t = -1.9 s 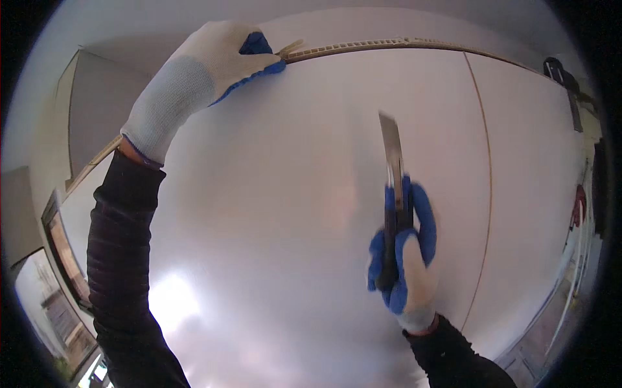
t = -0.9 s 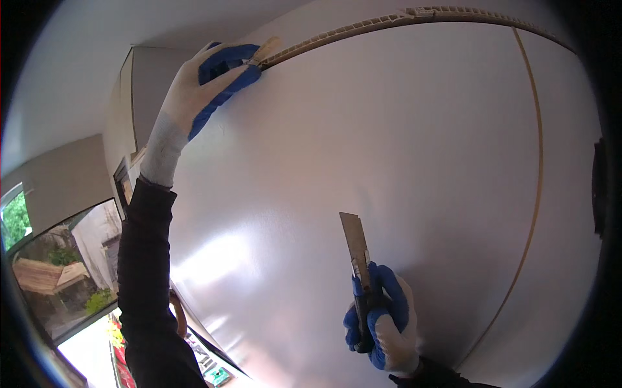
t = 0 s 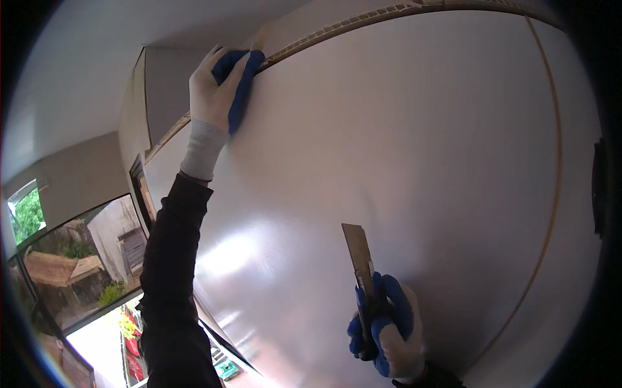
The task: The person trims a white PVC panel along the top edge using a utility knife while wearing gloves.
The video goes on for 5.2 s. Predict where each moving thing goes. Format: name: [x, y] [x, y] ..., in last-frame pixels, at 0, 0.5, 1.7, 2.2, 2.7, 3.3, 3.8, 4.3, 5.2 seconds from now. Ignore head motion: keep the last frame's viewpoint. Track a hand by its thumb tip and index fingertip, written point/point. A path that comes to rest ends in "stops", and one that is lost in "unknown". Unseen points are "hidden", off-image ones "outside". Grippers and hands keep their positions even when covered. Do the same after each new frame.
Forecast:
black utility knife: [366, 293] [364, 294] [299, 107] [289, 115] [275, 119] [263, 126] [261, 139] [246, 140] [224, 141]
thin beige PVC strip: [258, 42] [254, 38] hidden hidden [260, 68] [260, 68] [260, 68] [256, 66] [252, 83]
left hand: [244, 55]/[248, 55] [237, 62]/[244, 58] [251, 70]/[248, 60] [253, 67]/[247, 54] [210, 65]/[219, 47] [225, 83]/[220, 68] [202, 82]/[200, 66] [229, 77]/[226, 59] [230, 88]/[224, 79]
right hand: [376, 321]/[380, 278] [380, 320]/[381, 279] [307, 105]/[319, 82] [272, 117]/[298, 83] [262, 120]/[285, 88] [259, 134]/[279, 102] [252, 142]/[270, 110] [245, 148]/[263, 121] [229, 165]/[240, 144]

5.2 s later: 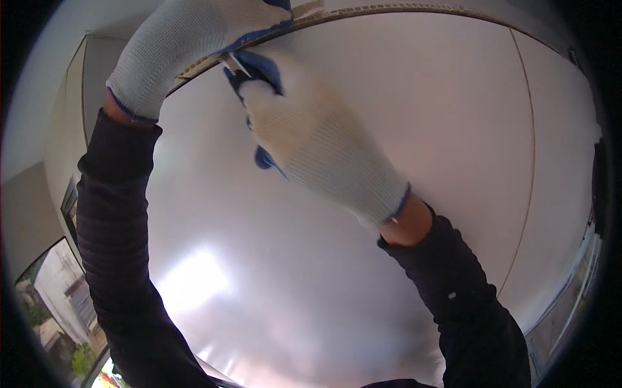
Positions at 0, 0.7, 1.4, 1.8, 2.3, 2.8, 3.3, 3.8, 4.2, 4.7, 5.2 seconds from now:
black utility knife: [242, 81] [262, 70] [290, 112] [418, 195] [460, 183] [481, 26] [491, 49] stops
thin beige PVC strip: [296, 13] [276, 11] [259, 11] outside hidden hidden hidden hidden hidden hidden hidden
left hand: [285, 5]/[258, 3] outside [193, 8]/[201, 4] [211, 36]/[205, 39] [244, 189]/[247, 156] [359, 9]/outside [357, 21]/outside unknown
right hand: [254, 113]/[260, 91] [265, 81]/[274, 61] [299, 146]/[289, 103] [436, 229]/[427, 175] [469, 218]/[463, 169] [520, 116]/[518, 80] [505, 87]/[501, 52] [500, 87]/[502, 56] [496, 75]/[496, 44] [496, 77]/[498, 48] [498, 72]/[500, 42]

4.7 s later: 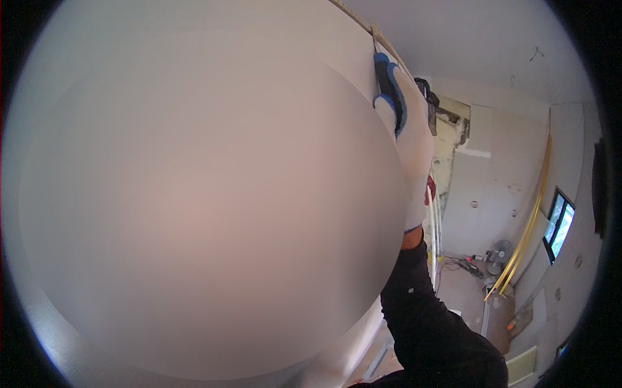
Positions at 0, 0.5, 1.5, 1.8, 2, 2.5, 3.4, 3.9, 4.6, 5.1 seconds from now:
black utility knife: [383, 78] [385, 75] [385, 75] [409, 66] [409, 71] [407, 85] [391, 79] [417, 135] [407, 150] [403, 122]
right hand: [385, 100]/[393, 71] [390, 95]/[397, 66] [383, 134]/[394, 103] [416, 125]/[415, 97] [410, 110]/[407, 82] [411, 102]/[413, 75] [403, 97]/[393, 79] [432, 147]/[416, 127] [418, 167]/[404, 148] [417, 124]/[388, 114]

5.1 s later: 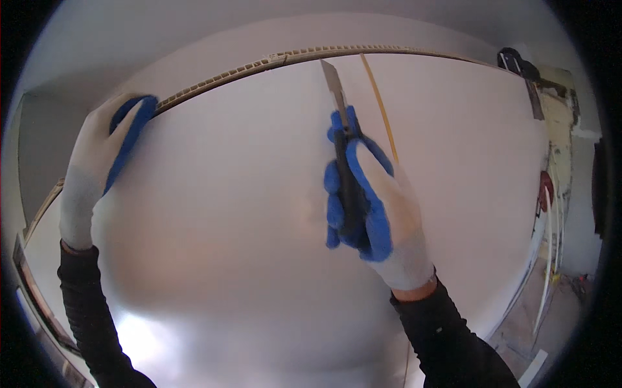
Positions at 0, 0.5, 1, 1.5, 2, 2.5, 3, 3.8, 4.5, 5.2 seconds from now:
black utility knife: [347, 150] [286, 140] [292, 147] [277, 150] [197, 171] [333, 113] [331, 95] [335, 91] [354, 107] [333, 83]
left hand: [142, 105]/[140, 97] [113, 130]/[115, 121] [114, 140]/[115, 133] [121, 143]/[120, 130] [103, 150]/[105, 135] [86, 159]/[81, 142] [248, 118]/[218, 78] [243, 121]/[210, 77] [258, 120]/[218, 77] [271, 75]/[224, 66]
right hand: [362, 150]/[333, 143] [301, 114]/[288, 111] [302, 125]/[294, 108] [283, 124]/[279, 115] [186, 183]/[210, 129] [340, 133]/[331, 91] [340, 113]/[325, 77] [355, 110]/[330, 77] [372, 121]/[354, 90] [353, 98]/[330, 69]

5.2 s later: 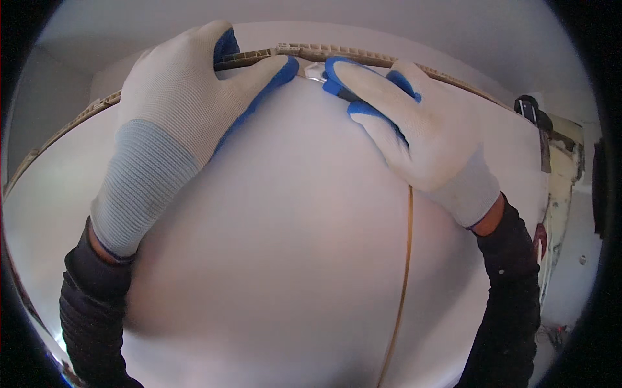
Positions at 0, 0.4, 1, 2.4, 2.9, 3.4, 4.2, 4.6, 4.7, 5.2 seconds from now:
black utility knife: [346, 93] [345, 96] [340, 93] [466, 169] [467, 179] [400, 110] [345, 105] [341, 94] [349, 105] [342, 116]
left hand: [271, 70]/[220, 51] [277, 63]/[216, 57] [261, 66]/[209, 60] [255, 57]/[253, 49] [258, 41]/[250, 42] [270, 40]/[262, 41] [227, 48]/[217, 43] [228, 47]/[216, 39] [232, 47]/[219, 38] [235, 52]/[217, 39]
right hand: [368, 117]/[346, 73] [369, 121]/[347, 74] [367, 117]/[344, 70] [469, 182]/[467, 137] [492, 173]/[462, 149] [418, 117]/[395, 87] [351, 129]/[354, 77] [348, 124]/[350, 72] [350, 124]/[353, 73] [357, 103]/[353, 68]

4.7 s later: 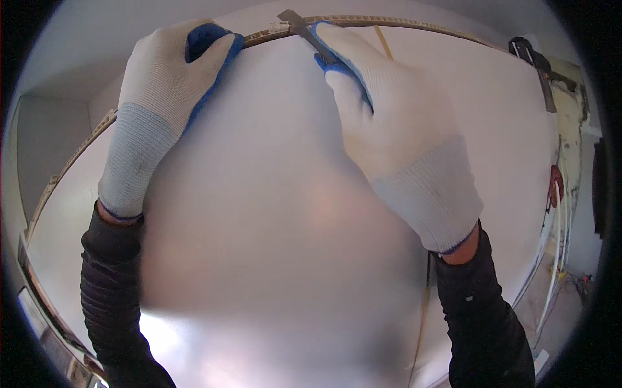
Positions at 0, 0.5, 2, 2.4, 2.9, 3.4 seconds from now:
black utility knife: [332, 61] [329, 71] [331, 102] [439, 210] [446, 225] [462, 199]
left hand: [224, 38]/[209, 33] [227, 41]/[208, 34] [217, 28]/[216, 9] [262, 16]/[245, 19] [272, 67]/[278, 50] [256, 15]/[254, 9]
right hand: [337, 76]/[330, 36] [337, 58]/[330, 32] [340, 107]/[335, 73] [458, 216]/[444, 177] [469, 229]/[448, 201] [480, 210]/[461, 182]

